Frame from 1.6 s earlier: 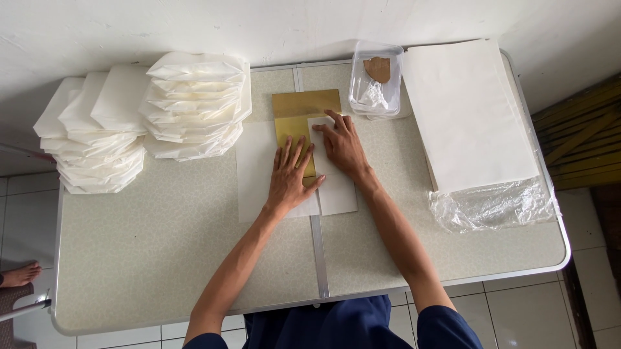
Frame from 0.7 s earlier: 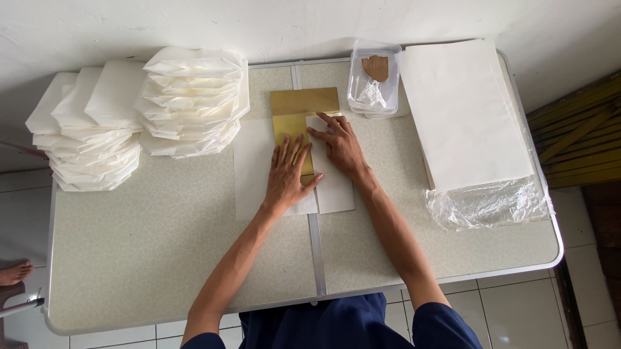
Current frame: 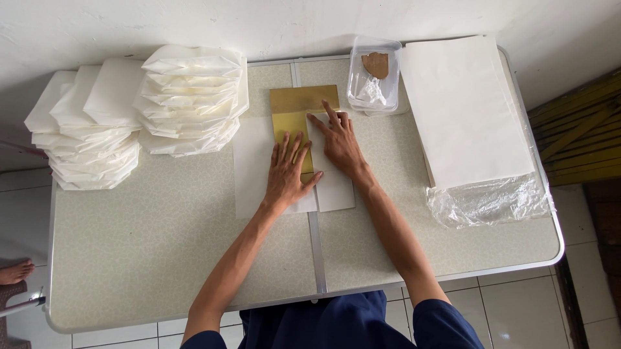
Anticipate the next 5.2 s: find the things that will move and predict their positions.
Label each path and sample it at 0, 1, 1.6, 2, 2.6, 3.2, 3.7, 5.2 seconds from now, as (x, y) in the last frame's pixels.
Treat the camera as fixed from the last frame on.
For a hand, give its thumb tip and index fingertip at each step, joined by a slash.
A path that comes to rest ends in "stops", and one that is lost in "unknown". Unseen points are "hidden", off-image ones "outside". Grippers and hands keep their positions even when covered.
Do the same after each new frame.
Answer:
left hand: (323, 174)/(310, 143) (323, 175)/(310, 155) (323, 174)/(310, 157) (316, 172)/(312, 153) (315, 171)/(311, 152) (314, 172)/(310, 152) (313, 171)/(310, 152) (314, 172)/(302, 160)
right hand: (331, 130)/(309, 117) (338, 127)/(313, 124) (336, 128)/(310, 119) (337, 128)/(322, 111) (373, 103)/(363, 91) (356, 108)/(378, 94) (358, 109)/(376, 96) (328, 132)/(309, 133)

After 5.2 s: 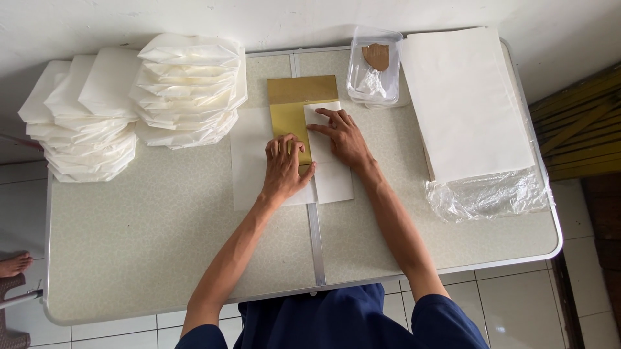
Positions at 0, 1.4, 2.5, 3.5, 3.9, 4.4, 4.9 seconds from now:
right hand: (327, 125)/(308, 126) (361, 98)/(375, 84) (330, 129)/(321, 125) (328, 134)/(309, 135) (333, 133)/(310, 138) (336, 135)/(312, 142) (341, 135)/(313, 147)

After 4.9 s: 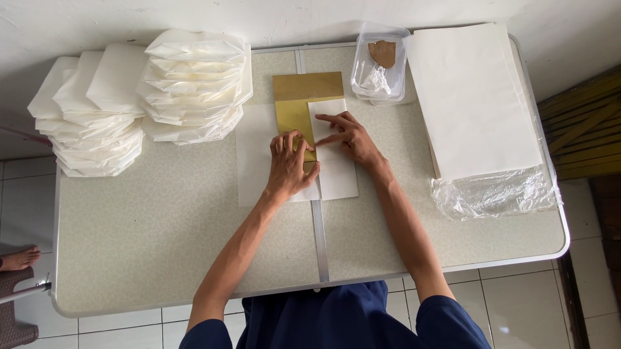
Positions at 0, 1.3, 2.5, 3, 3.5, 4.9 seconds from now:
left hand: (317, 165)/(307, 153) (316, 156)/(307, 143) (321, 164)/(318, 155) stops
right hand: (345, 133)/(316, 144) (326, 135)/(319, 118) (326, 130)/(320, 112) (379, 94)/(379, 79) (371, 103)/(385, 84) (379, 101)/(385, 84)

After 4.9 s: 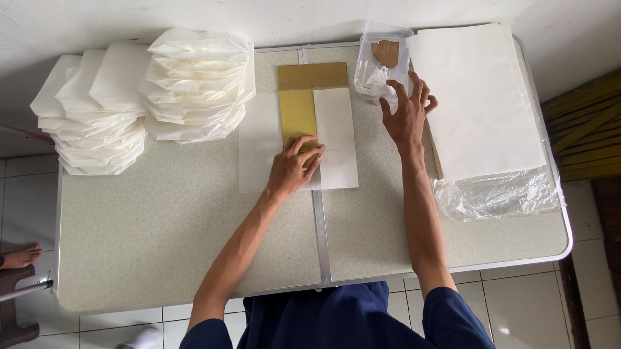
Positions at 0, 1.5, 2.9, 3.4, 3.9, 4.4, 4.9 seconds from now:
right hand: (382, 100)/(388, 84) (340, 131)/(320, 140) (345, 137)/(322, 147) (346, 135)/(321, 141) (346, 137)/(320, 146) (351, 139)/(324, 145) (372, 97)/(382, 81)

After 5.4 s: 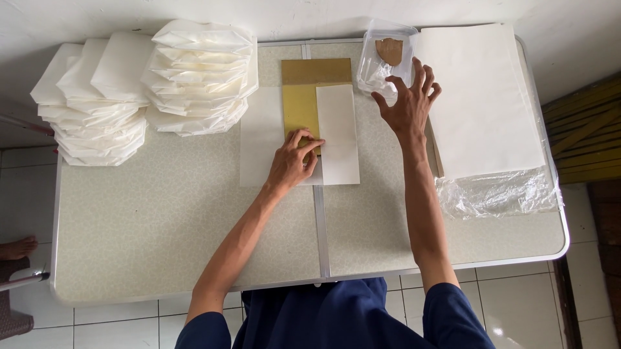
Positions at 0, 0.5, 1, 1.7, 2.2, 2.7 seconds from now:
right hand: (373, 93)/(388, 81) (331, 144)/(323, 137) (340, 142)/(322, 149) (344, 142)/(320, 151) (347, 148)/(322, 160) (348, 146)/(322, 154)

